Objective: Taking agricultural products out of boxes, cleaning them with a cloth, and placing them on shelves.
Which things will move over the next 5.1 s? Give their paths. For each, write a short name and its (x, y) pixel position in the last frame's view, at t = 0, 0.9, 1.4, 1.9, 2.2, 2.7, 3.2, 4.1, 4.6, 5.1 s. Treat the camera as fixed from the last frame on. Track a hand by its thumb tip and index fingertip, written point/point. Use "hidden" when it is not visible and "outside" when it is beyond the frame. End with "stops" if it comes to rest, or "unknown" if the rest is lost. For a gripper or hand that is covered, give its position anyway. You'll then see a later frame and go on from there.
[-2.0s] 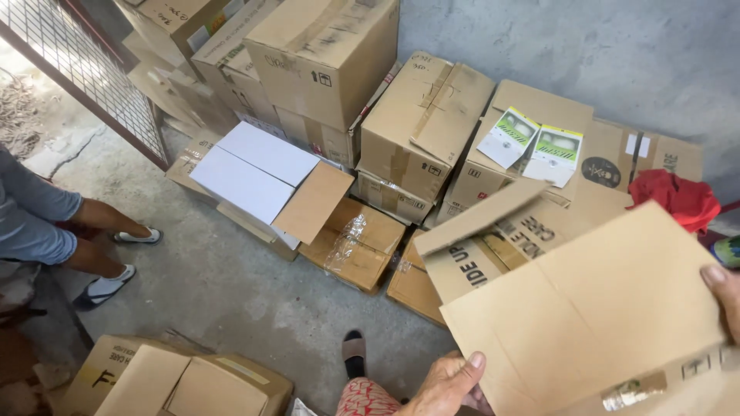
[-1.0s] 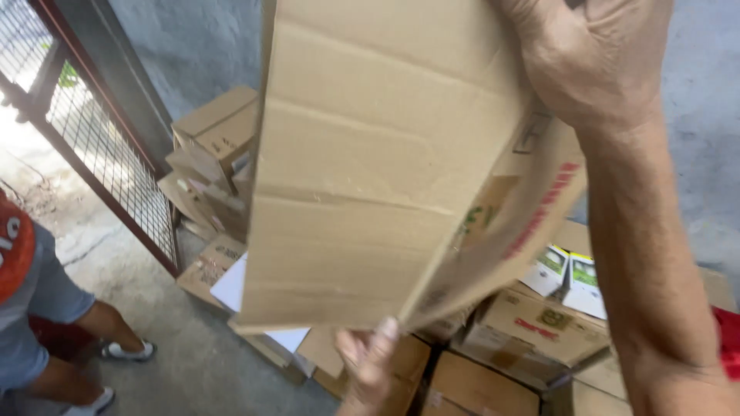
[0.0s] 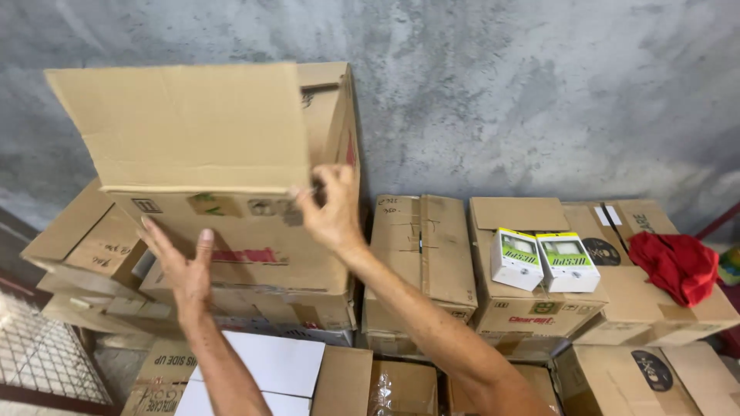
large ClearOut cardboard carton: (231, 185) (310, 197) stops
white and green Hespo product box: (567, 262) (567, 262) (567, 262) (567, 262) (567, 262) (588, 264) (606, 279) (683, 268) (676, 268) (659, 276)
red cloth: (675, 263) (675, 263) (675, 263) (675, 263) (675, 263) (675, 263) (675, 263) (681, 272) (708, 274) (648, 264)
left hand: (220, 228)/(146, 230) (369, 259)/(316, 260) (588, 326)/(565, 292) (599, 334)/(579, 310) (569, 288)/(562, 288) (588, 282)/(567, 274) (616, 283)/(598, 286) (707, 282)/(663, 261) (703, 279)/(659, 262) (686, 286)/(659, 263)
right hand: (294, 187)/(309, 175) (375, 257)/(381, 223) (570, 316)/(566, 292) (620, 338)/(615, 320) (637, 318)/(631, 308) (609, 277)/(610, 270) (642, 292)/(636, 277) (686, 286)/(681, 269) (734, 262)/(732, 254) (676, 263)/(665, 252)

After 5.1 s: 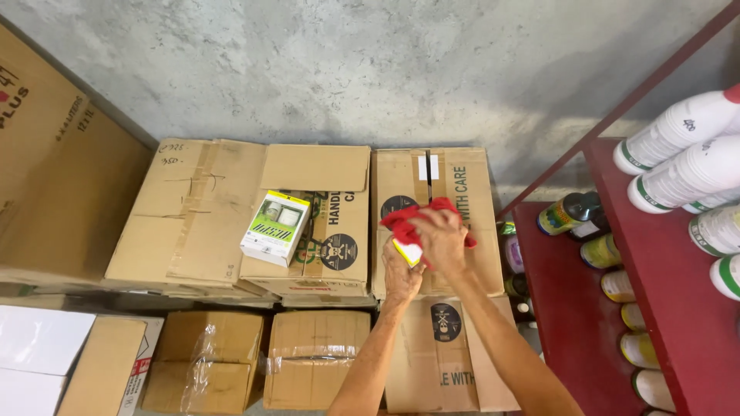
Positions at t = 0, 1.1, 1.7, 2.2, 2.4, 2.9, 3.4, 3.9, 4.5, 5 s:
white and green Hespo product box: (407, 248) (397, 263) (412, 266) (406, 261) (405, 262) (410, 267) (411, 271) (413, 262) (423, 252) (433, 242)
red cloth: (425, 225) (440, 256) (444, 248) (452, 279) (452, 262) (438, 177) stops
left hand: (428, 261)/(404, 235) (396, 252)/(396, 260) (399, 254)/(391, 266) (390, 257)/(401, 273) (394, 257)/(397, 274) (396, 259)/(402, 272) (398, 266)/(400, 275) (395, 294)/(400, 299) (399, 278)/(395, 265) (400, 288)/(392, 273)
right hand: (422, 234)/(412, 222) (423, 267)/(423, 252) (437, 252)/(431, 237) (437, 297)/(449, 277) (458, 267)/(466, 248) (460, 261)/(482, 250) (440, 293)/(443, 287) (430, 269)/(444, 248) (430, 259)/(423, 232) (444, 235)/(449, 218)

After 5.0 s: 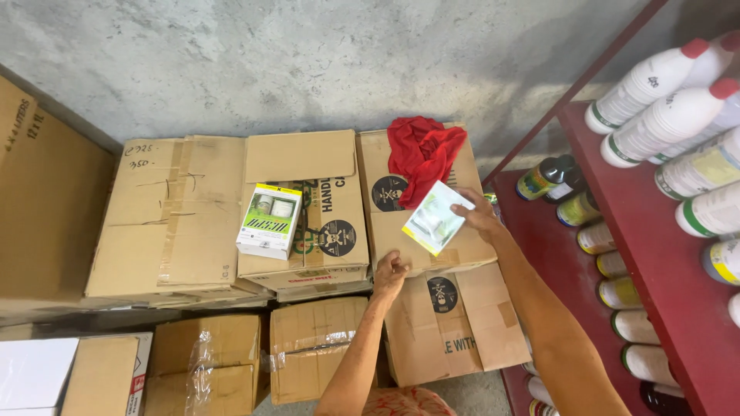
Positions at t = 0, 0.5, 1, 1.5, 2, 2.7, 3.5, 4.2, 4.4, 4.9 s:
white and green Hespo product box: (437, 217) (436, 222) (455, 251) (530, 307) outside outside hidden hidden hidden hidden
left hand: (407, 266)/(397, 253) (404, 258)/(394, 247) (434, 272)/(427, 247) (500, 332)/(497, 289) outside outside unknown
right hand: (449, 209)/(451, 191) (452, 216)/(456, 204) (479, 235)/(474, 220) (582, 319)/(591, 297) outside outside unknown

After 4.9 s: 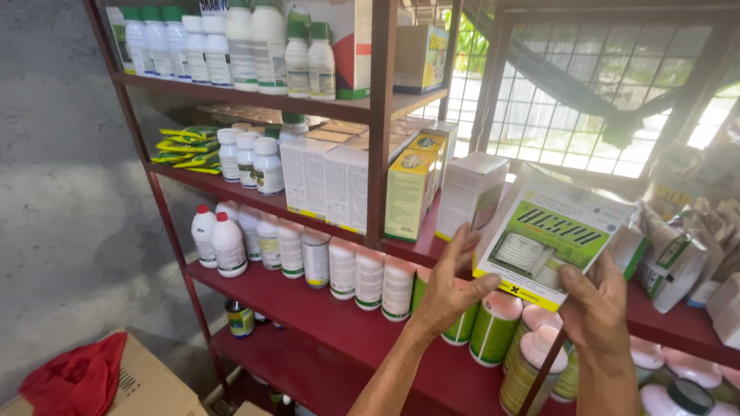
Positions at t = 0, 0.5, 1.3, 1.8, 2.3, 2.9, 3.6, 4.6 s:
white and green Hespo product box: (550, 237) (467, 171) (429, 23) (381, 40) (388, 47) (384, 65) stops
white and green Hespo product box: (471, 196) (471, 196) (471, 196) (471, 196) (471, 196) (458, 195) (470, 191) (478, 216)
left hand: (488, 265)/(460, 216) (450, 227)/(404, 183) (327, 104)/(326, 73) (343, 88)/(355, 76) (358, 93)/(370, 76) (400, 197)/(384, 160) (489, 223)/(438, 177) (452, 226)/(453, 187)
right hand: (565, 266)/(578, 220) (421, 223)/(484, 168) (407, 42)/(417, 35) (370, 77)/(391, 52) (387, 83)/(404, 76) (444, 186)/(464, 153) (467, 198)/(489, 160) (477, 235)/(502, 198)

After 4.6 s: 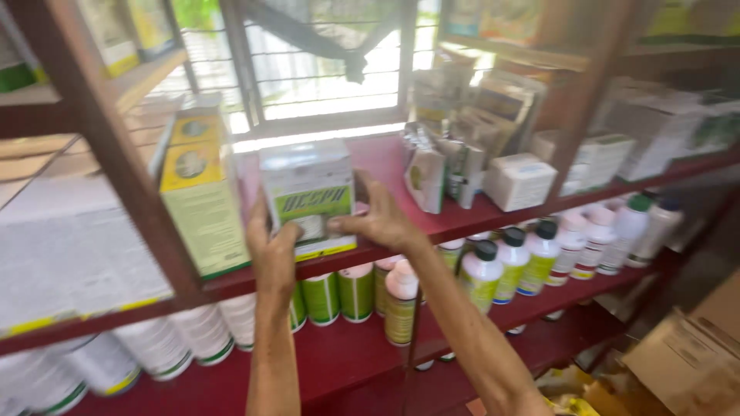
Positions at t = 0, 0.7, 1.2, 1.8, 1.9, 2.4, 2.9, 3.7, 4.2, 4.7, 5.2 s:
white and green Hespo product box: (309, 199) (724, 153) outside outside outside outside outside hidden hidden hidden hidden
left hand: (301, 228)/(278, 181) (540, 207)/(532, 155) outside (695, 65)/(723, 24) (659, 39)/outside (590, 40)/(568, 30) (582, 41)/(558, 30) (594, 230)/(578, 188) (526, 333)/(494, 293) outside outside
right hand: (333, 227)/(337, 175) (613, 237)/(667, 134) outside (648, 12)/outside (634, 9)/outside (593, 26)/(615, 1) (598, 26)/(598, 8) (600, 211)/(595, 193) (520, 309)/(508, 296) outside outside

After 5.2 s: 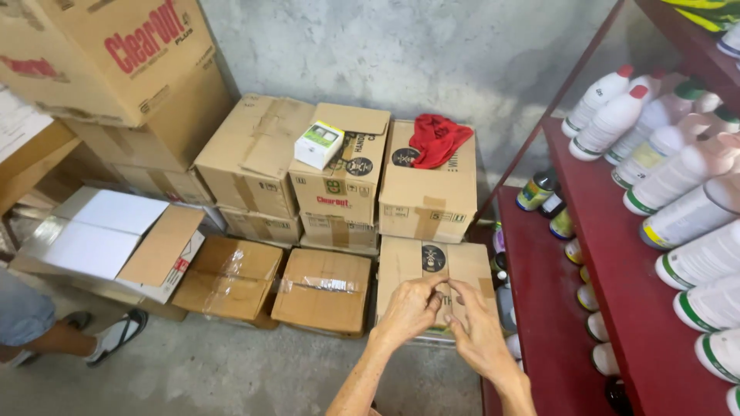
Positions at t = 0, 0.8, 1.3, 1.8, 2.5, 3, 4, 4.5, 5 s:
white and green Hespo product box: (319, 144) (319, 144) (318, 144) (420, 174) (422, 184) (423, 181) (427, 175) (408, 183) (410, 184)
red cloth: (437, 139) (437, 139) (437, 139) (437, 139) (453, 147) (415, 171) (455, 174) (426, 145) (429, 164)
left hand: (436, 296)/(446, 278) (333, 159)/(289, 140) (323, 139)/(295, 118) (407, 159)/(389, 136) (413, 170)/(394, 145) (404, 178)/(399, 170) (418, 145)/(401, 137) (408, 144)/(403, 139) (411, 157)/(400, 150)
right hand: (449, 318)/(453, 282) (392, 205)/(391, 188) (370, 191)/(371, 183) (430, 123)/(440, 108) (453, 136)/(456, 128) (401, 156)/(401, 142) (459, 154)/(463, 152) (415, 138)/(420, 128) (430, 136)/(435, 130)

